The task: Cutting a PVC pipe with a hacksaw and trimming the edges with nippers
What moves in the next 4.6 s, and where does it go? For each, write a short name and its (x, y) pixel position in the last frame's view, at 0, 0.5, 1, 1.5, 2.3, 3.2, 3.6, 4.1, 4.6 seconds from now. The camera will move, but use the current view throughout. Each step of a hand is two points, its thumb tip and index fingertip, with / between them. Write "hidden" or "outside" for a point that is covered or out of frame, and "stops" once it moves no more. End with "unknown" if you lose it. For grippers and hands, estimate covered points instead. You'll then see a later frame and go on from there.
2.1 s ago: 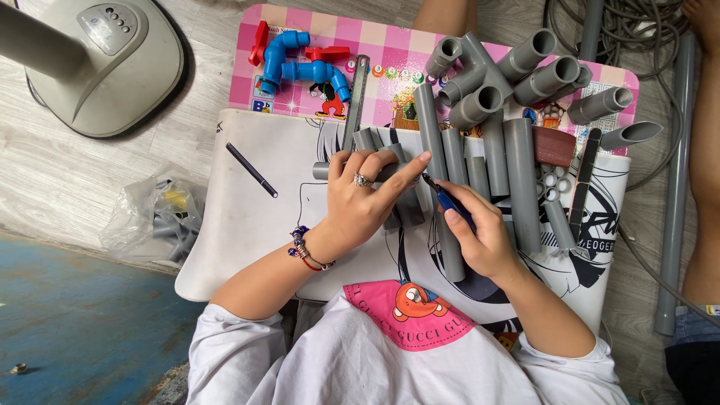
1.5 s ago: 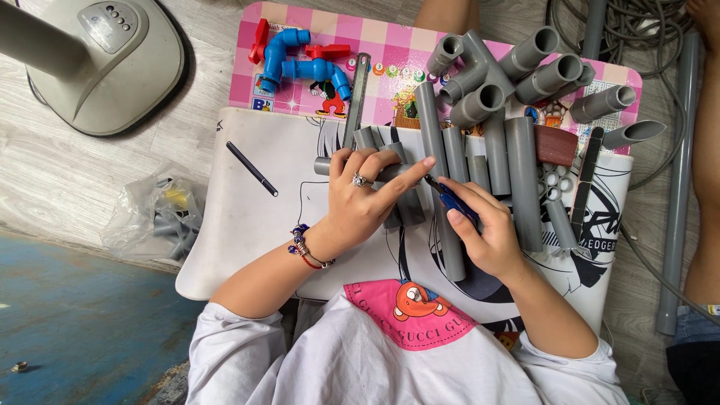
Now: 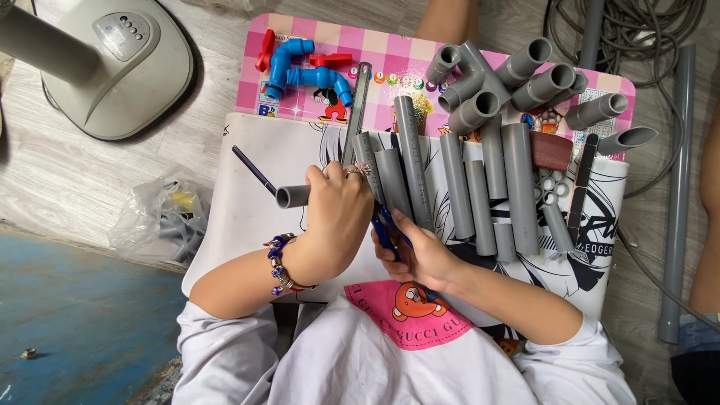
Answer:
gray PVC pipe with jagged angled end: (324, 196) (370, 165) (368, 171) (367, 174) (367, 178) (368, 181) (371, 187) stops
blue-handled nippers: (384, 228) (447, 200) (438, 202) stops
left hand: (345, 195)/(351, 186) (418, 175)/(422, 157) (419, 175)/(422, 151) (417, 178)/(421, 153) (417, 174)/(420, 149) (414, 179)/(415, 150) (420, 183)/(420, 154) stops
right hand: (400, 208)/(378, 241) (460, 209)/(432, 191) (450, 216)/(428, 193) (449, 215)/(429, 194) (446, 210)/(425, 206) (450, 214)/(422, 205) (447, 217)/(423, 197) stops

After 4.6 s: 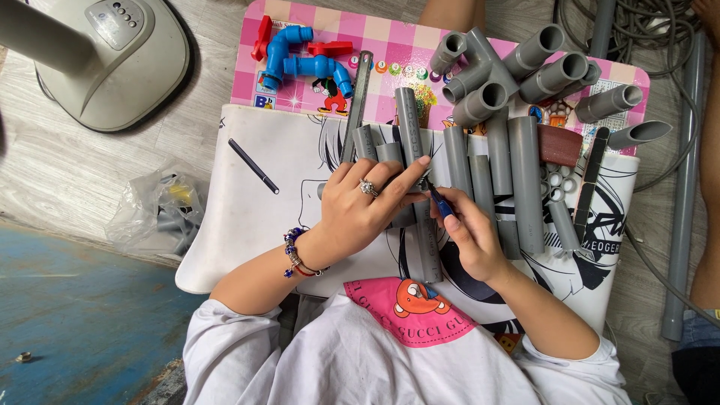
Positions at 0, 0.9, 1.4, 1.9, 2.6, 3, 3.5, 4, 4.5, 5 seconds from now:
gray PVC pipe with jagged angled end: (370, 187) (309, 236) (314, 221) (304, 229) (294, 240) (294, 235) (294, 224) (363, 181) (362, 187) (363, 193)
blue-handled nippers: (440, 202) (377, 248) (379, 238) (375, 251) (362, 241) (359, 241) (360, 231) (418, 218) stops
left hand: (422, 186)/(426, 154) (342, 210)/(354, 185) (355, 202)/(366, 176) (347, 209)/(358, 180) (324, 213)/(347, 182) (318, 216)/(343, 185) (339, 202)/(354, 174) (416, 188)/(424, 155) (407, 197)/(414, 169) (411, 199)/(418, 171)
right hand: (450, 216)/(427, 194) (392, 230)/(370, 270) (400, 225)/(373, 259) (378, 236)/(362, 263) (339, 254)/(359, 273) (338, 255)/(362, 278) (341, 245)/(362, 267) (389, 224)/(398, 249) (399, 236)/(395, 238) (402, 230)/(395, 228)

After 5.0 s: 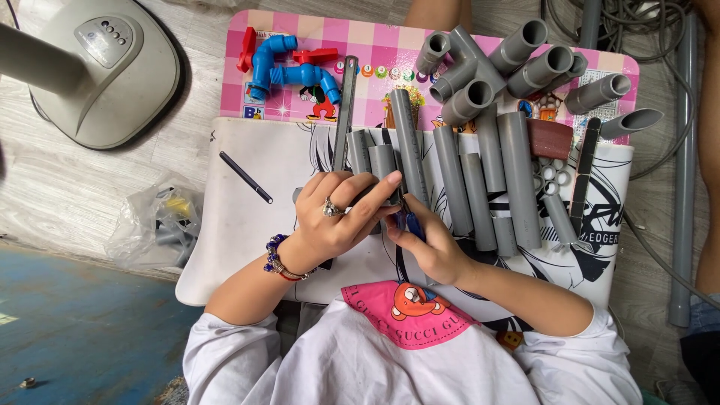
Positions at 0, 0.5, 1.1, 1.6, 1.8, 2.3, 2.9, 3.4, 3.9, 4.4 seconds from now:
gray PVC pipe with jagged angled end: (347, 196) (347, 191) (346, 192) (355, 197) (360, 197) (358, 203) (372, 193) stops
blue-handled nippers: (407, 218) (417, 198) (421, 196) (422, 189) (421, 185) (421, 184) (414, 192) (413, 194) stops
long gray PVC pipe: (415, 186) (423, 186) (435, 184) stops
left hand: (394, 199)/(399, 171) (389, 186)/(392, 158) (388, 187)/(390, 162) (392, 184)/(393, 153) (384, 175)/(389, 139) (370, 163)/(392, 146) (376, 189)/(383, 141) (378, 192)/(378, 143) stops
right hand: (392, 231)/(385, 228) (403, 208)/(405, 200) (407, 204)/(407, 192) (401, 188)/(420, 193) (402, 184)/(419, 191) (398, 189)/(417, 187) (397, 198)/(408, 180) (396, 205)/(406, 185) (393, 211)/(397, 189) (396, 213)/(395, 186)

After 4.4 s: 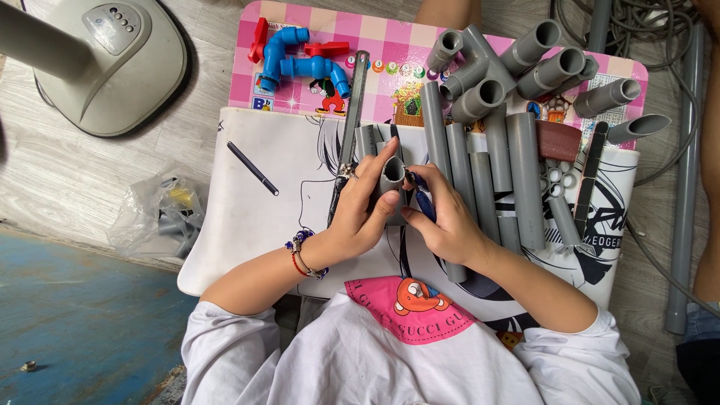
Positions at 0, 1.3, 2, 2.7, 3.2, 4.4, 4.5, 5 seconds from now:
gray PVC pipe with jagged angled end: (386, 189) (385, 190) (392, 185) (376, 176) (375, 175) (376, 174) (378, 174) (388, 172)
blue-handled nippers: (422, 195) (430, 192) (440, 187) (441, 194) (442, 191) (446, 185) (446, 183) (451, 179)
left hand: (393, 190)/(392, 140) (397, 190)/(406, 141) (355, 243)/(409, 152) (355, 190)/(382, 162) (355, 191)/(380, 163) (355, 191)/(383, 162) (357, 191)/(385, 162) (388, 190)/(395, 158)
right hand: (403, 209)/(404, 182) (410, 201)/(411, 186) (417, 190)/(413, 198) (416, 197)/(417, 189) (419, 201)/(420, 192) (431, 190)/(427, 184) (431, 188)/(430, 186) (427, 171)/(434, 181)

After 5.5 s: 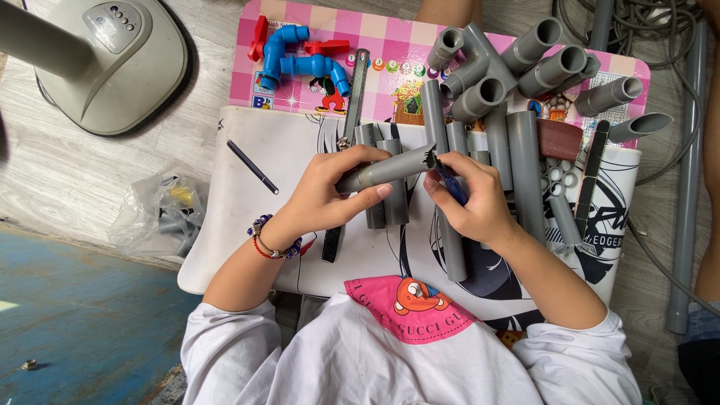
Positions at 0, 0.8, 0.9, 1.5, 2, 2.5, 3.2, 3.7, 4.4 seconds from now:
gray PVC pipe with jagged angled end: (386, 171) (385, 171) (385, 171) (387, 171) (387, 171) (388, 181) (366, 236) (359, 217) (352, 190)
blue-handled nippers: (450, 181) (450, 181) (450, 181) (453, 180) (454, 179) (445, 179) (414, 211) (410, 202) (406, 192)
left hand: (389, 186)/(395, 159) (387, 184)/(392, 157) (387, 182)/(391, 154) (390, 183)/(396, 156) (389, 182)/(400, 158) (380, 254)/(400, 187) (391, 240)/(404, 227) (385, 213)/(398, 206) (365, 170)/(385, 174)
right hand: (428, 178)/(427, 177) (430, 181)/(428, 179) (430, 182)/(429, 180) (433, 182)/(431, 180) (436, 177)/(438, 183) (418, 187)/(427, 208) (394, 210)/(410, 224) (391, 199)/(411, 228) (385, 196)/(401, 221)

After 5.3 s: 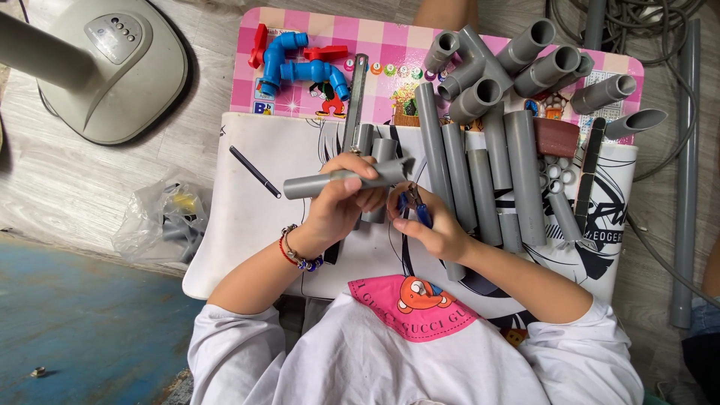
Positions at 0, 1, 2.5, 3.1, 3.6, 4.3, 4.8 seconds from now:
gray PVC pipe with jagged angled end: (348, 180) (359, 198) (363, 204) (352, 194) (347, 189) (340, 183) (341, 180)
blue-handled nippers: (415, 205) (424, 207) (428, 197) (428, 191) (427, 187) (431, 182) (434, 181)
left hand: (356, 182)/(372, 176) (375, 212)/(387, 208) (376, 207)/(390, 213) (363, 192)/(372, 204) (359, 189)/(366, 201) (352, 181)/(358, 193) (356, 180)/(361, 192)
right hand: (396, 222)/(390, 214) (405, 216)/(400, 217) (410, 189)/(416, 203) (415, 178)/(419, 191) (415, 173)/(422, 184) (431, 168)/(428, 167) (438, 165)/(440, 161)

